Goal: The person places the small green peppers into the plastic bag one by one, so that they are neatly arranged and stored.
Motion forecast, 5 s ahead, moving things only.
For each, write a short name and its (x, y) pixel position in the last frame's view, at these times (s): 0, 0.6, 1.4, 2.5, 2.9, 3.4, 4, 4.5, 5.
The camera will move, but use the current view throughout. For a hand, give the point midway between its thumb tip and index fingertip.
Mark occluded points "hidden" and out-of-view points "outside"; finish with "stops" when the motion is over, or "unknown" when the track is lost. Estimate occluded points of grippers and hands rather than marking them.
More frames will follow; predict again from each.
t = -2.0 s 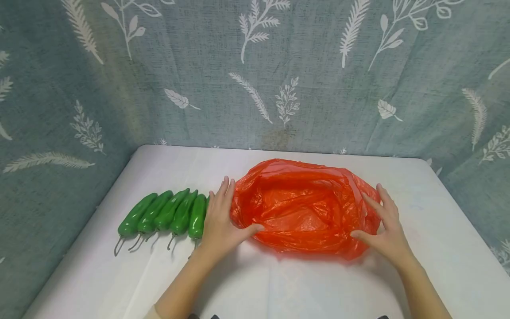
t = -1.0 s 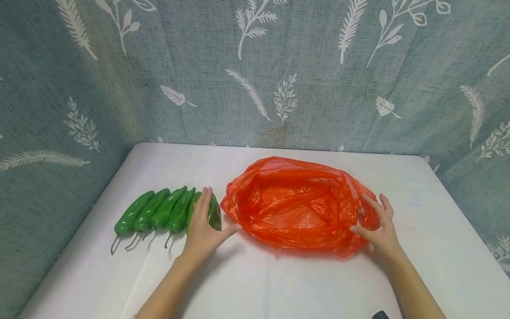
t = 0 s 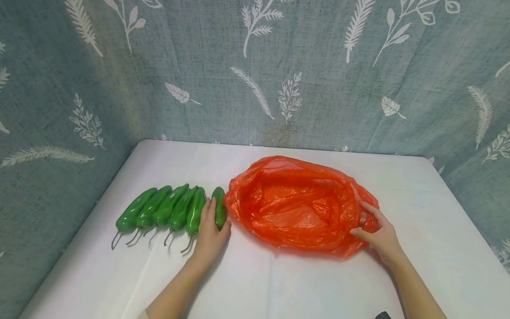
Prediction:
small green pepper: (219, 207) (216, 202) (215, 195) (260, 187) (275, 186) (286, 187) (299, 193) (302, 186) (300, 186)
left hand: (216, 208) (213, 203) (210, 198) (251, 192) (264, 187) (273, 186) (286, 190) (288, 183) (288, 184)

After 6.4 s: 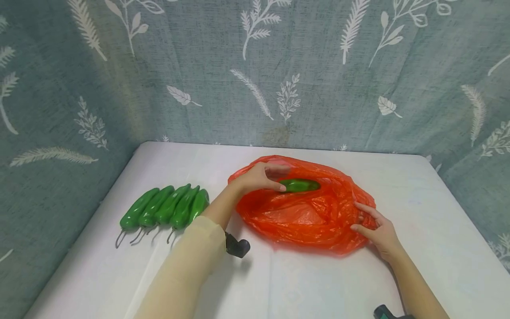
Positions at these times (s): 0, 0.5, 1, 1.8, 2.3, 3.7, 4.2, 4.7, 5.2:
left hand: (282, 179) (270, 187) (257, 198) (219, 212) (204, 212) (207, 210) (206, 210) (203, 209) (203, 203)

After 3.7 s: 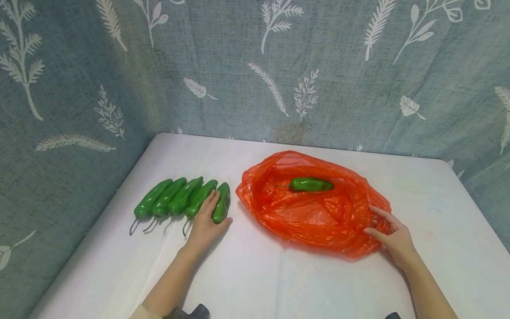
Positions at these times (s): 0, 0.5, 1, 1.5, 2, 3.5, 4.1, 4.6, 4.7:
small green pepper: (222, 203) (222, 203) (221, 202) (222, 196) (221, 185) (252, 172) (280, 173) (306, 180) (310, 181)
left hand: (219, 204) (218, 204) (216, 203) (216, 197) (215, 186) (244, 173) (271, 173) (298, 180) (301, 182)

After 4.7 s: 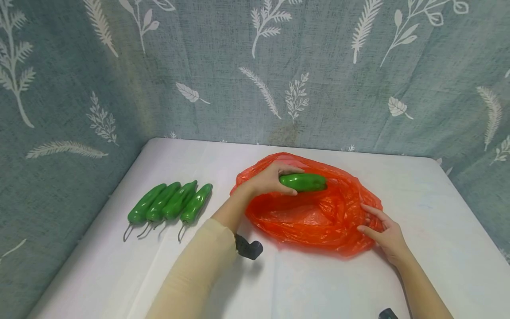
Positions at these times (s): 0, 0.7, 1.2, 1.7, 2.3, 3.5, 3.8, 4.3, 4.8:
small green pepper: (303, 182) (308, 192) (306, 197) stops
left hand: (294, 182) (300, 193) (296, 196) (295, 194) (289, 189) (253, 189) (241, 191) (218, 195) (205, 197)

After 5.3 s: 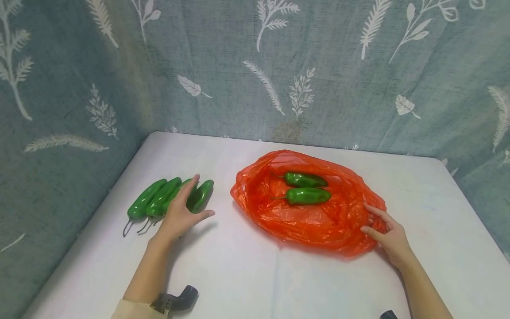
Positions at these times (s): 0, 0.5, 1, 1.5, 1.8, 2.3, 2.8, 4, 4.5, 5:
small green pepper: (200, 197) (206, 199) (207, 200) (206, 199) (206, 195) (208, 191) (211, 185) (229, 176) (242, 179) (267, 182)
left hand: (201, 194) (204, 199) (202, 198) (200, 199) (200, 196) (203, 191) (204, 186) (222, 178) (237, 182) (258, 183)

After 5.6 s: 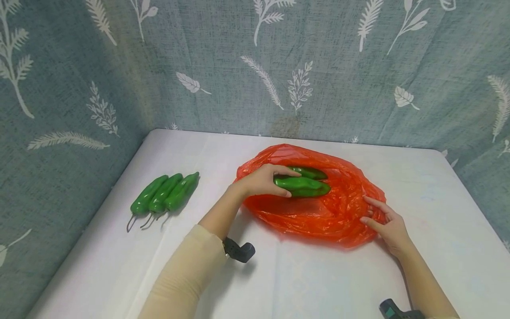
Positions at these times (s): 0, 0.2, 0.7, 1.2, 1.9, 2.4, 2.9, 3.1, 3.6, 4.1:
small green pepper: (297, 183) (305, 187) (308, 199) (307, 202) stops
left hand: (289, 185) (296, 189) (299, 201) (298, 204) (294, 196) (280, 189) (263, 183) (255, 182) (230, 180) (205, 183)

